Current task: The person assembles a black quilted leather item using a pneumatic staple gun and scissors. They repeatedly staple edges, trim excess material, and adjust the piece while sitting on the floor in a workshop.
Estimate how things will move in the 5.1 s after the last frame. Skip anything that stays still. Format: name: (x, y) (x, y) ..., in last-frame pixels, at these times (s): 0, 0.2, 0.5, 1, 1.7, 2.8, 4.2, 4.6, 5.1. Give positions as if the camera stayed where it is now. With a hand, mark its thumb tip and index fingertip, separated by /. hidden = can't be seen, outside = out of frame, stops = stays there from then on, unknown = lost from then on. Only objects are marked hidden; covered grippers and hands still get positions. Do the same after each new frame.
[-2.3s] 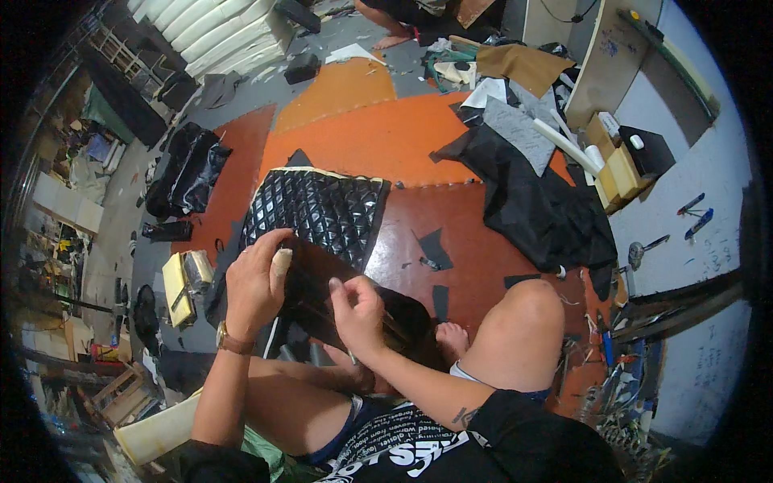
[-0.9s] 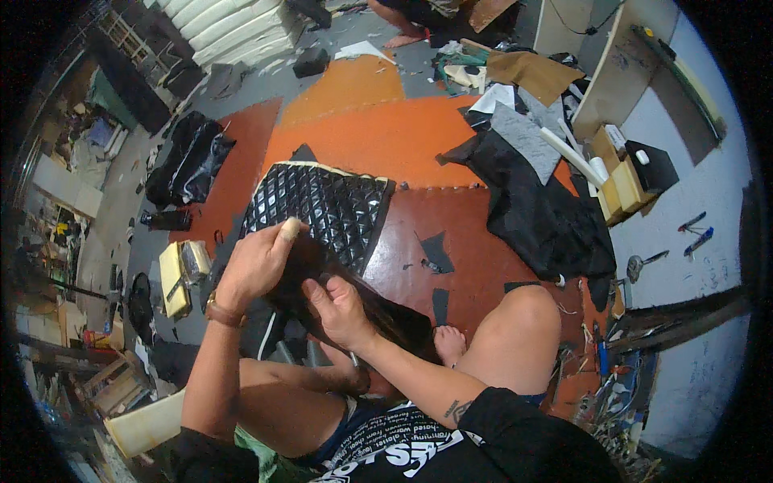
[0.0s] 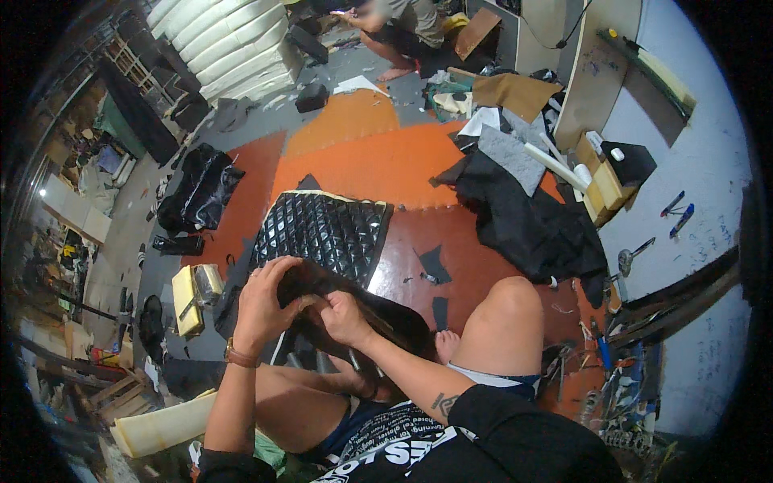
black leather-covered headrest with metal posts: (356, 316) (353, 324) (340, 325) (345, 294) (365, 314) (360, 283) (346, 283) (336, 281) (334, 288)
yellow pneumatic staple gun: hidden hidden hidden hidden hidden (535, 360) (392, 268) (373, 256) (373, 260)
left hand: (308, 302)/(296, 264) (298, 300)/(286, 267) (282, 288)/(266, 258) (305, 250)/(294, 222) (323, 271)/(309, 229) (308, 268)/(298, 227) (323, 240)/(312, 212) (322, 243)/(311, 216) (315, 234)/(299, 201)
right hand: (318, 303)/(317, 313) (315, 295)/(315, 300) (464, 286)/(459, 278) (482, 285)/(493, 273) (471, 289)/(489, 270) (523, 353)/(531, 345) (382, 265)/(384, 263) (355, 250)/(357, 250) (355, 252)/(352, 247)

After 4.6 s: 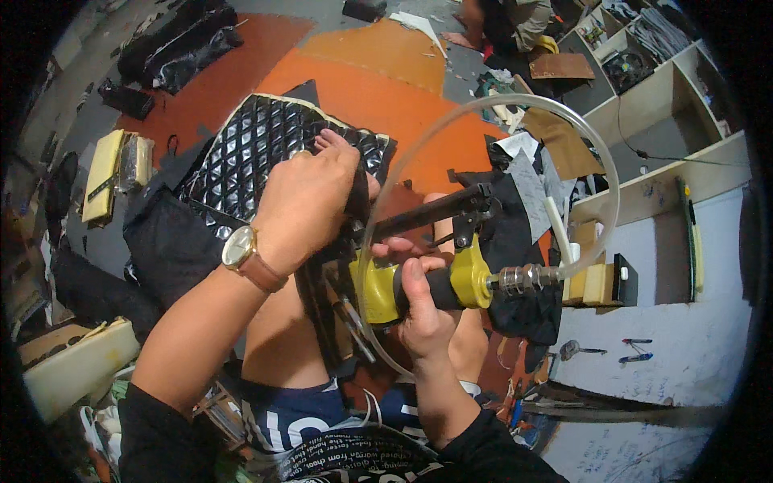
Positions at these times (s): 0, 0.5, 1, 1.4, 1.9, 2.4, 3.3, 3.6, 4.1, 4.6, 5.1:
black leather-covered headrest with metal posts: (336, 275) (332, 288) (333, 287) (333, 291) (342, 297) (382, 338) (437, 342) (462, 386) (469, 414) (459, 387) (443, 374)
yellow pneumatic staple gun: (420, 280) (415, 286) (417, 284) (416, 285) (431, 288) (463, 337) (489, 374) (503, 393) stops
left hand: (334, 206)/(340, 161) (332, 189)/(338, 130) (333, 193)/(341, 131) (343, 195)/(343, 130) (344, 195)/(352, 147) (414, 279)/(414, 212) (539, 338)/(513, 289) (559, 346)/(533, 336) (548, 407)/(549, 392) (549, 427)/(548, 412) (544, 449)/(540, 424)
right hand: (407, 266)/(408, 266) (409, 272)/(407, 262) (409, 271)/(406, 271) (401, 266)/(400, 265) (413, 276)/(411, 271) (468, 321)/(474, 319) (474, 350)/(460, 327) (479, 358)/(461, 347) (514, 387)/(494, 381) (534, 386)/(500, 376) (523, 391)/(489, 381)

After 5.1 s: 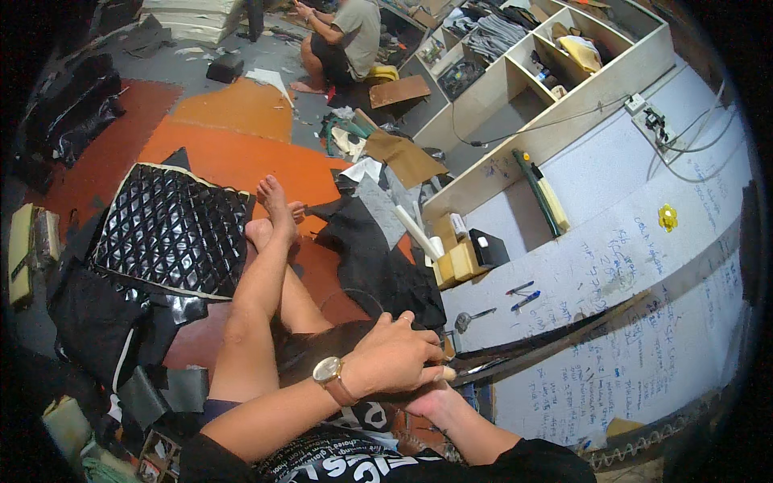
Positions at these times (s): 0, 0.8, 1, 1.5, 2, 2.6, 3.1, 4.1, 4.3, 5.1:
black leather-covered headrest with metal posts: (332, 353) (328, 349) (327, 348) (331, 348) (316, 347) (273, 289) (264, 271) (277, 297) (291, 294) (282, 284)
yellow pneumatic staple gun: (398, 360) (398, 360) (398, 360) (398, 360) (398, 360) (398, 360) (398, 360) (359, 374) (397, 336) (331, 262)
left hand: (443, 377)/(432, 362) (440, 374)/(429, 361) (444, 375)/(428, 362) (443, 373)/(427, 363) (398, 361)/(387, 350) (293, 281)/(287, 241) (270, 269)/(280, 235) (258, 258)/(268, 223) (277, 263)/(286, 228) (279, 257)/(291, 227)
right hand: (410, 349)/(378, 352) (410, 348)/(377, 349) (407, 349)/(377, 350) (406, 339)/(374, 342) (361, 318)/(330, 314) (288, 257)/(268, 248) (286, 255)/(256, 258) (354, 374)/(360, 375) (388, 336)/(393, 333) (312, 268)/(317, 267)

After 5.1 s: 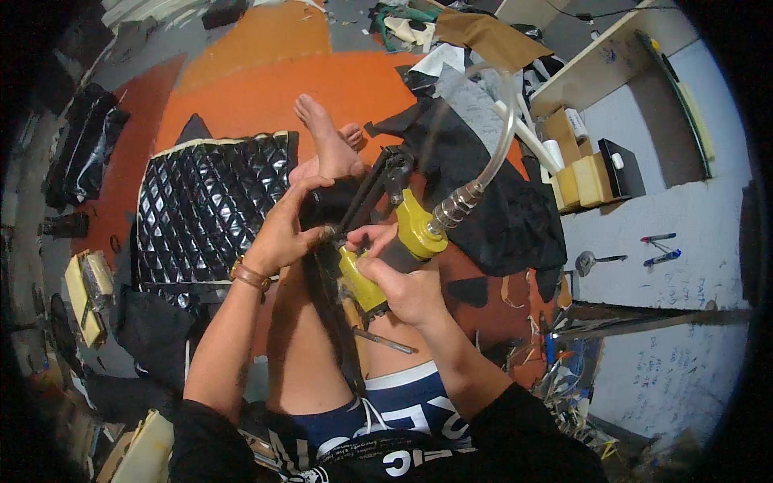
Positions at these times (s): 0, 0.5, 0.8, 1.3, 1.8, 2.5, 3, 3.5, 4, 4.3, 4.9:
yellow pneumatic staple gun: (389, 251) (374, 253) (368, 253) (427, 248) (408, 268) (410, 275) (434, 270) (430, 262) (424, 261) (423, 262) (414, 266)
left hand: (323, 230)/(330, 183) (325, 232)/(331, 184) (323, 236)/(328, 189) (330, 238)/(327, 191) (336, 204)/(311, 194) (347, 234)/(337, 198) (342, 238)/(337, 199) (344, 239)/(343, 199) stops
right hand: (360, 262)/(368, 258) (353, 264)/(363, 261) (350, 264)/(357, 260) (413, 256)/(416, 246) (379, 272)/(384, 267) (377, 285)/(385, 283) (398, 282)/(409, 272) (393, 273)/(401, 269) (387, 274)/(395, 267) (389, 277)/(396, 271) (380, 276)/(386, 272)

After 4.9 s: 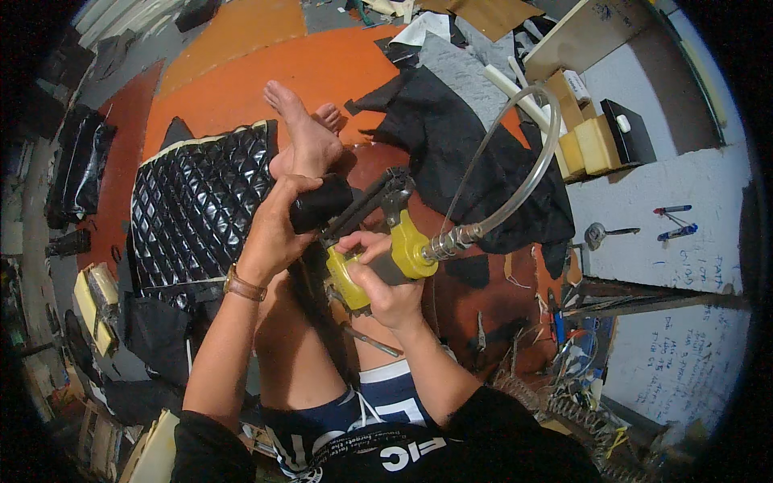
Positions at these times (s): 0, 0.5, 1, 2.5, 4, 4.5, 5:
black leather-covered headrest with metal posts: (318, 269) (318, 270) (316, 270) (298, 431) (418, 321) outside (318, 443)
yellow pneumatic staple gun: (380, 256) (381, 260) (377, 257) (471, 305) (487, 336) stops
left hand: (314, 228)/(316, 186) (315, 231)/(318, 182) (314, 228)/(319, 182) (273, 421)/(230, 441) (252, 401)/(231, 369) (172, 480)/(144, 440) (285, 447)/(254, 411)
right hand: (353, 266)/(358, 262) (354, 273)/(361, 264) (351, 268)/(358, 261) (469, 307)/(481, 306) unknown

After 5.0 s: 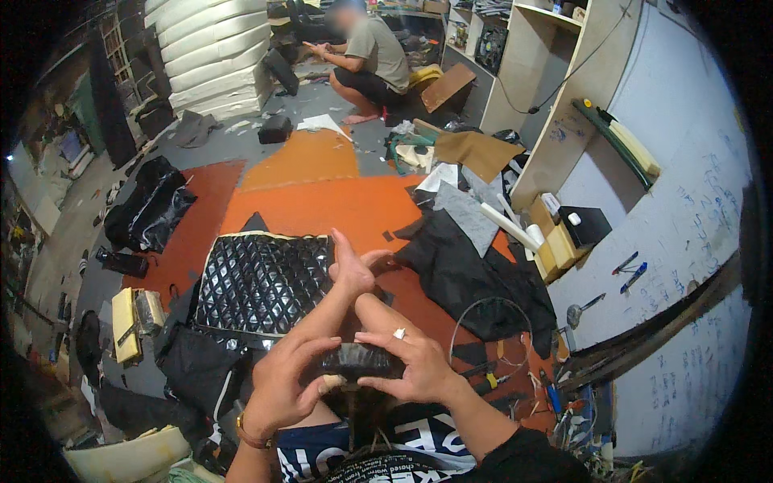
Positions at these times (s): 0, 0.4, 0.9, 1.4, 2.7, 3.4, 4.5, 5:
black leather-covered headrest with metal posts: (359, 380) (381, 364) (418, 344) (395, 331) (394, 333) (392, 332) (401, 333) (402, 334)
metal scissors: (496, 416) (496, 416) (496, 416) (480, 417) (423, 367) (429, 363) (382, 362) (384, 361)
left hand: (337, 380)/(331, 343) (366, 344)/(361, 311) (406, 323)/(404, 295) (351, 345)/(356, 342) (416, 335)/(413, 345) (410, 338)/(406, 350) (368, 313)/(370, 318) (369, 314)/(373, 318)
right hand: (368, 379)/(364, 337) (398, 351)/(404, 320) (494, 325)/(485, 334) (474, 433)/(484, 425) (402, 381)/(400, 392) (408, 376)/(410, 393) (359, 382)/(360, 388) (362, 377)/(365, 385)

